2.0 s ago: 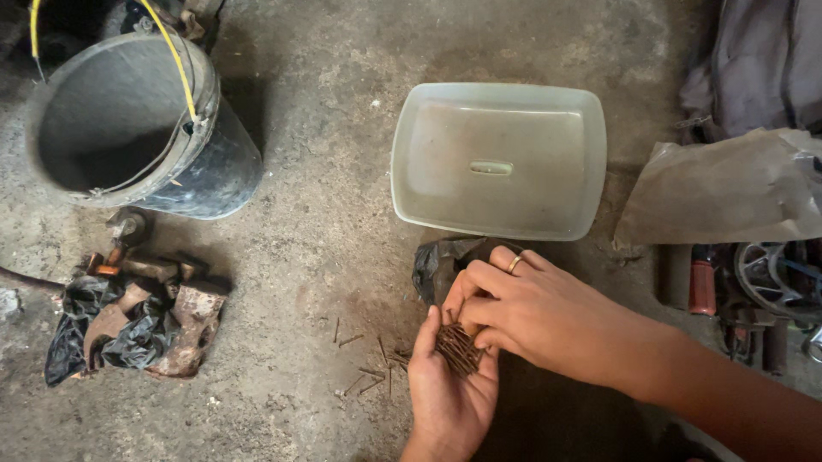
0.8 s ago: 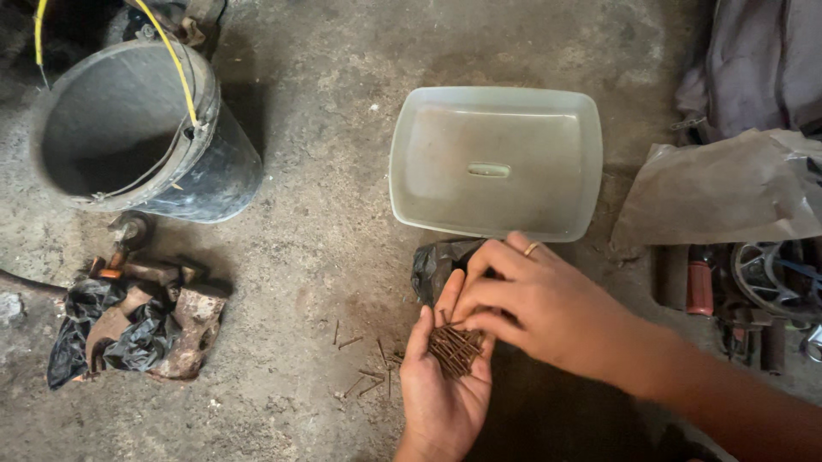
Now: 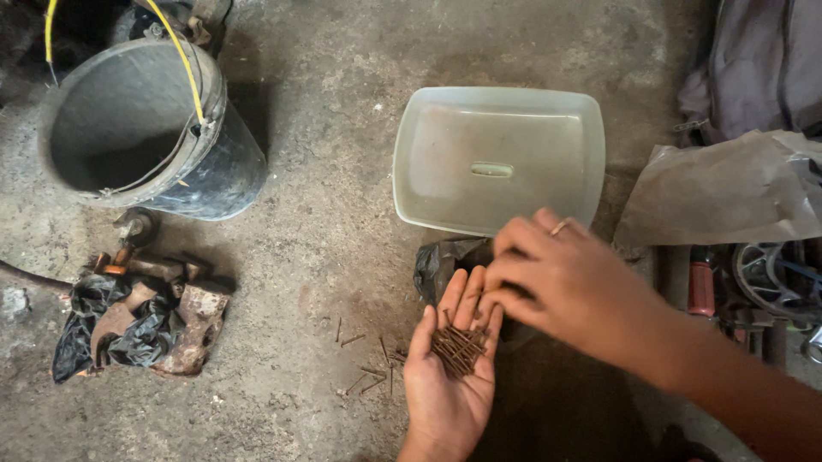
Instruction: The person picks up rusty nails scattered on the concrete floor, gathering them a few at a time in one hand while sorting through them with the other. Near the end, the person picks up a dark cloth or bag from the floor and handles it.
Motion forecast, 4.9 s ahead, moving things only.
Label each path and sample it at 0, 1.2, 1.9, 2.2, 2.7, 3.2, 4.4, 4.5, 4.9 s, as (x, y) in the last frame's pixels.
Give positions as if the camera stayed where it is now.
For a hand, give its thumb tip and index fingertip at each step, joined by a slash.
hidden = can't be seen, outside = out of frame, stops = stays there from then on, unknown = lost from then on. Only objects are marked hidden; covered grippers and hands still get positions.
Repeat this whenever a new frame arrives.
left hand: (426, 310)/(463, 275) (429, 303)/(466, 266) (419, 304)/(456, 267) (422, 305)/(459, 269) (427, 303)/(466, 266) (421, 303)/(461, 266) (432, 306)/(481, 271) (427, 304)/(475, 270) (422, 305)/(469, 266)
right hand: (497, 304)/(503, 282) (490, 329)/(475, 318) (503, 329)/(493, 306) (488, 348)/(474, 326) (489, 337)/(478, 325) (537, 298)/(519, 269) (520, 285)/(512, 267) (536, 282)/(525, 260) (520, 327)/(511, 303)

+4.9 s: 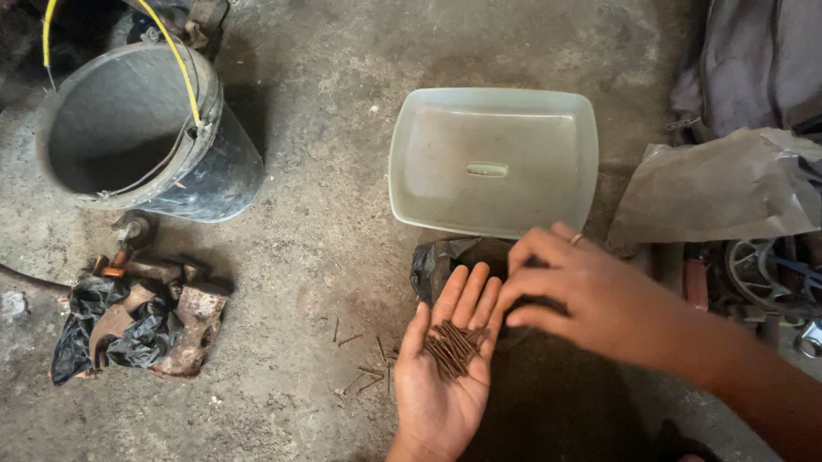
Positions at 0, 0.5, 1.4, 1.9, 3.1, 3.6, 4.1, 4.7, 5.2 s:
handful of rusty nails: (451, 349) (447, 349) (443, 346) (430, 344) (422, 345) (423, 338) (435, 341) stops
left hand: (420, 305)/(466, 266) (414, 307)/(456, 268) (413, 305)/(451, 263) (400, 304)/(437, 260) (393, 305)/(429, 263) (393, 300)/(430, 257) (402, 302)/(439, 259) (405, 308)/(442, 266) (408, 305)/(445, 263)
right hand: (516, 326)/(508, 302) (489, 344)/(482, 323) (532, 302)/(534, 279) (527, 309)/(516, 284) (512, 400)/(497, 391) (514, 310)/(510, 288) (472, 335)/(467, 313) (480, 336)/(482, 315) (504, 311)/(505, 289)

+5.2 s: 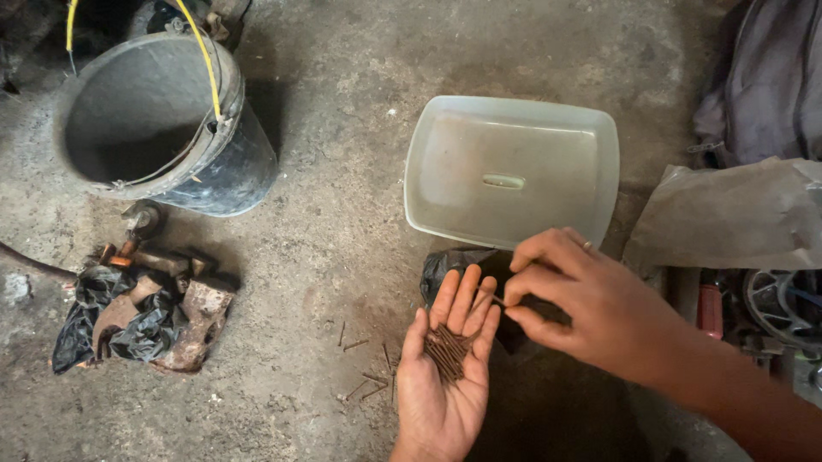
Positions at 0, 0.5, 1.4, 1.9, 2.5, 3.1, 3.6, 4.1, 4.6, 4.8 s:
right hand: (516, 320)/(519, 299) (534, 316)/(537, 292) (531, 314)/(526, 284) (486, 342)/(482, 322) (508, 337)/(503, 318) (539, 324)/(538, 296) (491, 366)/(498, 341) (491, 351)/(493, 326) (554, 298)/(554, 276) (546, 310)/(539, 280)

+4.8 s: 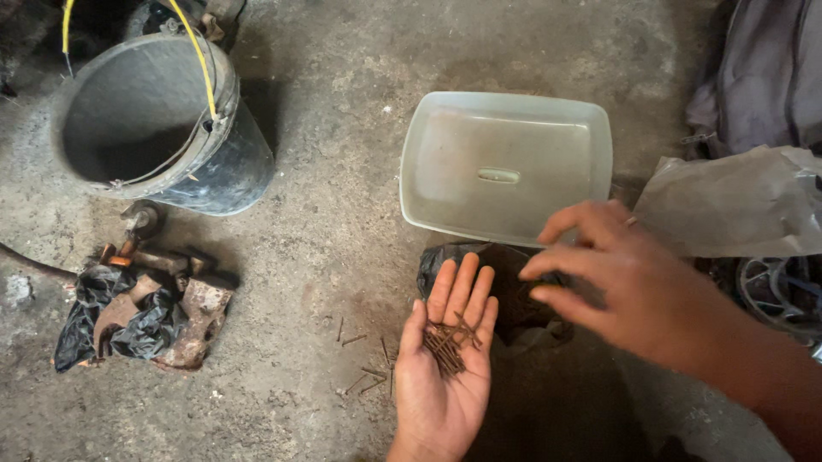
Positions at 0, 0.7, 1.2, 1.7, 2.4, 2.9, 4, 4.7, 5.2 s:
right hand: (540, 305)/(532, 276) (470, 351)/(469, 333) (520, 305)/(523, 281) (517, 319)/(515, 294) (491, 369)/(478, 355) (533, 305)/(519, 284) (486, 344)/(483, 322) (520, 319)/(511, 294) (487, 339)/(482, 317)

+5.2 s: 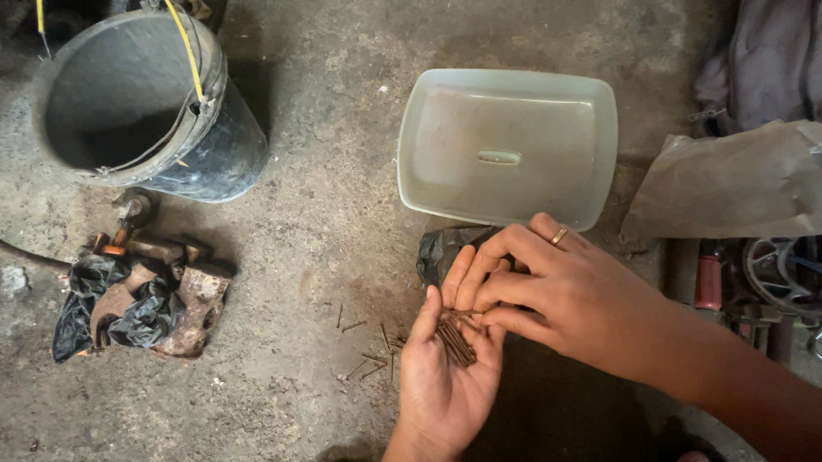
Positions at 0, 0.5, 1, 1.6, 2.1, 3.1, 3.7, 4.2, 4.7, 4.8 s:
left hand: (428, 289)/(471, 249) (417, 286)/(458, 244) (424, 289)/(474, 253) (431, 285)/(497, 263) (429, 284)/(492, 258) (431, 280)/(507, 257) (427, 284)/(488, 252) (418, 283)/(503, 259) (407, 287)/(499, 258) (407, 287)/(500, 257)
right hand: (489, 327)/(484, 304) (524, 303)/(520, 274) (521, 295)/(513, 266) (494, 335)/(473, 318) (517, 316)/(493, 306) (504, 339)/(483, 321) (539, 304)/(522, 290) (513, 321)/(495, 297) (486, 372)/(452, 325) (487, 367)/(462, 326)

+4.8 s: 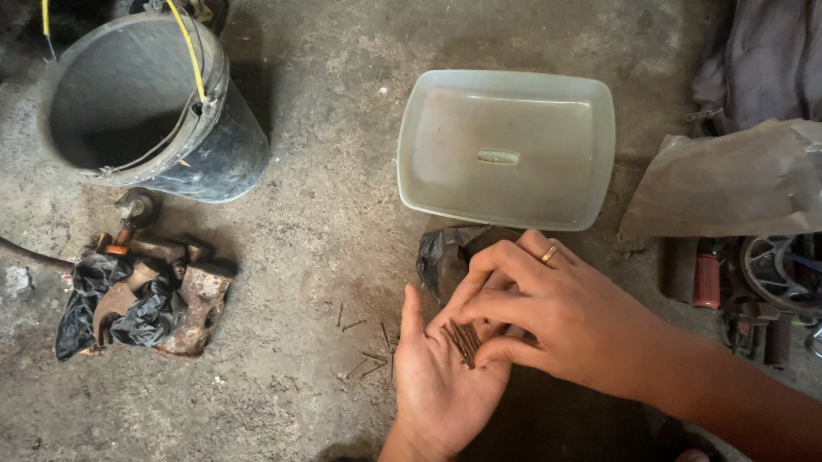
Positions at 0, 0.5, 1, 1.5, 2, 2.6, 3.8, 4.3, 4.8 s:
handful of rusty nails: (462, 343) (459, 341) (455, 340) (461, 339) (458, 342) (449, 338) (452, 342) (445, 341) (440, 337)
left hand: (405, 285)/(498, 255) (409, 284)/(489, 253) (405, 284)/(485, 251) (408, 289)/(485, 268) (404, 289)/(486, 263) (397, 286)/(471, 249) (400, 291)/(474, 252) (396, 292)/(468, 253) (388, 289)/(459, 246)
right hand: (485, 364)/(460, 323) (504, 347)/(517, 319) (535, 302)/(532, 265) (480, 372)/(450, 320) (482, 370)/(458, 330) (504, 322)/(507, 312) (467, 376)/(444, 325) (480, 351)/(478, 339) (539, 284)/(528, 256)

